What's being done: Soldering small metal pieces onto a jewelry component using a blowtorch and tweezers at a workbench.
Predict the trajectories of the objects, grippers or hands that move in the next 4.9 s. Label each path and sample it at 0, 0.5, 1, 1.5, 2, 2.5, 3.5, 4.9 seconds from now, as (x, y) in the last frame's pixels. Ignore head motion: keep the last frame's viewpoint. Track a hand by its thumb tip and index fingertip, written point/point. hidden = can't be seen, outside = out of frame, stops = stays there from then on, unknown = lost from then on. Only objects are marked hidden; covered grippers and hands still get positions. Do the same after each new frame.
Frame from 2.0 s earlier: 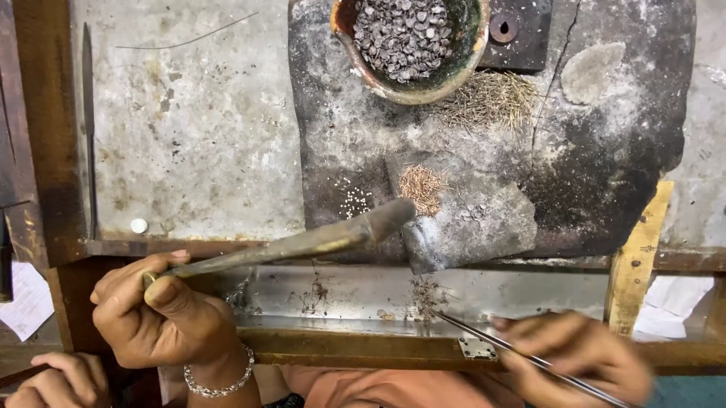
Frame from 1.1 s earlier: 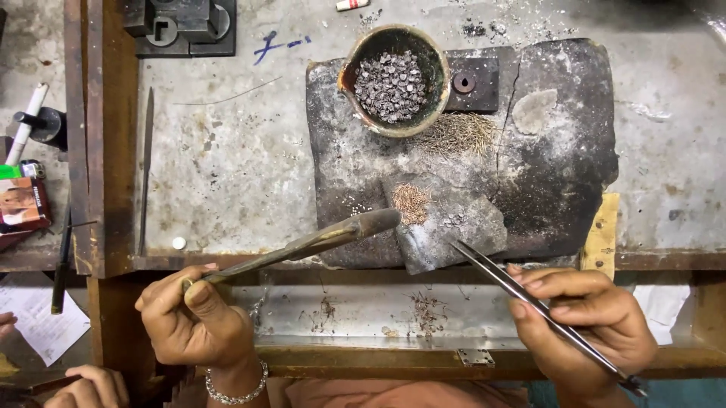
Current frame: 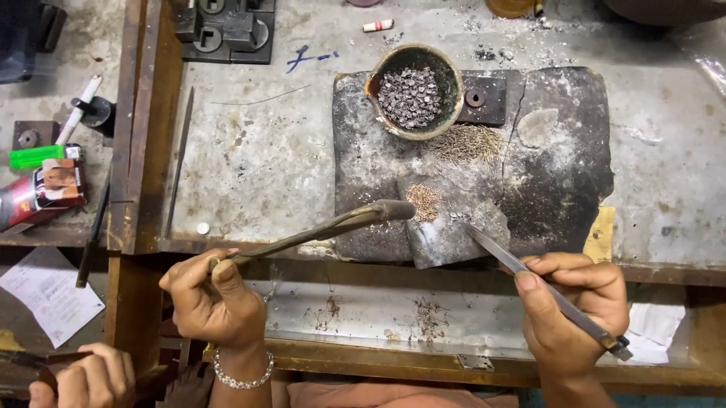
brass blowtorch: (315, 233) (319, 234) (322, 237) (331, 247) (342, 251) (346, 259) (346, 259) (352, 268)
long steel tweezers: (547, 291) (546, 280) (546, 280) (549, 302) (539, 299) (539, 303) (526, 298) (540, 306)
left hand: (222, 264)/(223, 258) (227, 265)/(227, 259) (227, 263)/(229, 259) (236, 264)/(235, 262) (251, 262)/(246, 261) (254, 261)/(251, 260) (251, 263)/(243, 261) (259, 264)/(250, 262)
right hand: (527, 277)/(564, 281) (528, 266)/(560, 272) (526, 268)/(562, 273) (526, 299)/(572, 298) (514, 300)/(559, 296) (518, 305)/(561, 299) (508, 298)/(549, 300) (525, 310)/(569, 307)

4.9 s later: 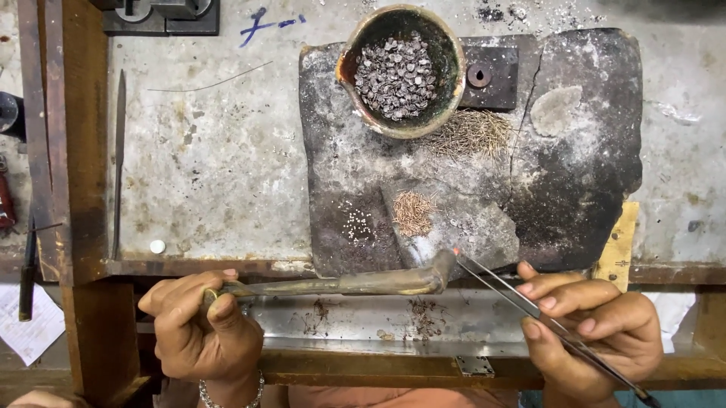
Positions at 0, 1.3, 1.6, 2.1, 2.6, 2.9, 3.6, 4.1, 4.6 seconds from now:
brass blowtorch: (335, 286) (330, 280) (329, 278) (324, 277) (339, 279) (345, 280) (310, 276) stops
long steel tweezers: (551, 325) (547, 322) (538, 319) (529, 320) (514, 336) (538, 339) (588, 327) (544, 311) (547, 317)
left hand: (222, 295)/(214, 288) (216, 295)/(207, 289) (213, 295)/(204, 288) (210, 292)/(196, 289) (233, 290)/(221, 287) (238, 288)/(229, 285) (190, 299)/(184, 289) (194, 299)/(187, 292) (196, 301)/(184, 298)
right hand: (533, 327)/(586, 330) (531, 324)/(579, 340) (524, 325)/(574, 342) (515, 327)/(557, 353) (503, 384)/(512, 377) (528, 357)/(574, 374) (569, 334)/(620, 338) (508, 295)/(551, 311) (506, 284)/(551, 327)

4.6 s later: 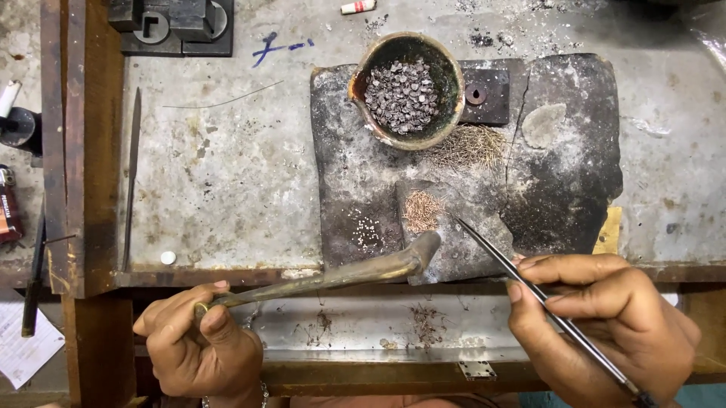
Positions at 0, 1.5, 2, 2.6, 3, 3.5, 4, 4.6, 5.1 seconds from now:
brass blowtorch: (324, 282) (335, 299) (336, 297) (336, 296) (338, 296) (302, 291) (302, 292) (325, 286) (334, 303)
long steel tweezers: (549, 308) (549, 316) (549, 317) (548, 318) (547, 318) (530, 315) (511, 314) (554, 320) (547, 315)
left hand: (213, 306)/(198, 304) (223, 312)/(214, 303) (223, 311)/(218, 300) (225, 308)/(217, 301) (229, 307)/(222, 297) (176, 316)/(170, 312) (180, 314)/(174, 310) (213, 310)/(203, 305) (223, 311)/(214, 302)
right hand: (510, 280)/(553, 318) (540, 319)/(574, 330) (542, 320)/(575, 327) (536, 322)/(570, 325) (538, 323)/(570, 327) (515, 336)/(554, 327) (492, 323)/(528, 334) (582, 354)/(592, 339) (534, 321)/(570, 328)

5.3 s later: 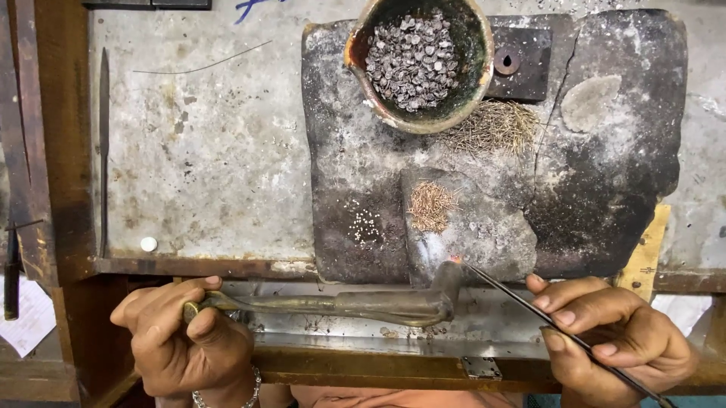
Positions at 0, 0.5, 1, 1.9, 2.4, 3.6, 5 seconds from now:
brass blowtorch: (329, 306) (328, 306) (331, 306) (333, 303) (316, 295) (297, 301) (314, 287)
long steel tweezers: (567, 334) (568, 334) (567, 336) (567, 335) (566, 335) (575, 316) (576, 320)
left hand: (200, 315)/(197, 300) (194, 319)/(194, 302) (197, 316)/(196, 300) (202, 311)/(201, 294) (188, 314)/(181, 304) (160, 326)/(162, 306) (187, 311)/(176, 301)
right hand: (557, 340)/(596, 353) (562, 341)/(602, 355) (555, 342)/(596, 354) (553, 340)/(596, 352) (553, 341)/(595, 352) (554, 321)/(596, 337) (549, 323)/(598, 333)

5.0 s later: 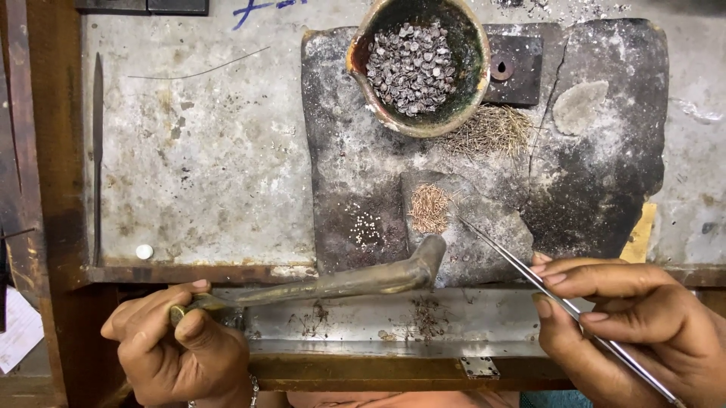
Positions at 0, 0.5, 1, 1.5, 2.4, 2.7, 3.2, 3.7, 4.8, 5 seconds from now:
brass blowtorch: (315, 289) (325, 290) (340, 299) (340, 308) (342, 310) (342, 311) (342, 311) (336, 311) (310, 306) (308, 309)
long steel tweezers: (573, 314) (579, 341) (578, 333) (575, 332) (573, 332) (572, 332) (571, 332) (571, 331) (615, 296) (617, 271)
left hand: (189, 316)/(176, 307) (204, 314)/(190, 297) (219, 316)/(212, 299) (218, 324)/(206, 304) (220, 322)/(206, 303) (218, 319)/(205, 304) (221, 322)/(206, 306) (211, 320)/(196, 304) (174, 326)/(169, 307) (172, 316)/(178, 303)
right hand: (547, 318)/(595, 326) (631, 389)/(632, 391) (561, 328)/(600, 347) (559, 330)/(598, 344) (554, 332)/(597, 344) (555, 330)/(598, 347) (555, 332)/(598, 345) (555, 333)/(597, 344) (629, 329)/(662, 301) (594, 276)/(609, 247)

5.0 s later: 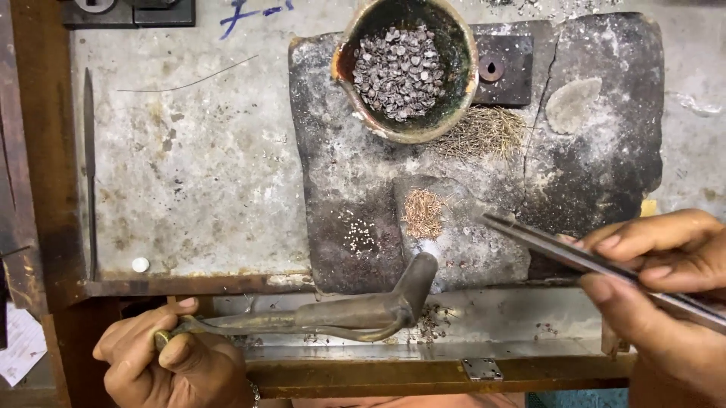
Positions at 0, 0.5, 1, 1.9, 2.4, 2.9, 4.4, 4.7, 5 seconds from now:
brass blowtorch: (302, 318) (305, 314) (312, 294) (344, 306) (349, 312) (350, 316) (338, 314) stops
long steel tweezers: (613, 273) (595, 224) (610, 288) (598, 342) (592, 336) (586, 333) (595, 327) (600, 317) (607, 309)
left hand: (163, 331)/(172, 316) (167, 333)/(178, 313) (190, 326)/(183, 312) (220, 327)/(213, 308) (225, 333)/(213, 315) (225, 333)/(215, 316) (217, 333)/(199, 317) (212, 331)/(196, 312) (209, 331)/(196, 310)
right hand: (589, 279)/(604, 248) (590, 239)/(624, 224) (638, 315)/(618, 290) (581, 338)/(625, 361) (576, 332)/(617, 349) (568, 329)/(611, 347) (584, 325)/(621, 331) (591, 315)/(621, 316) (597, 308)/(629, 310)

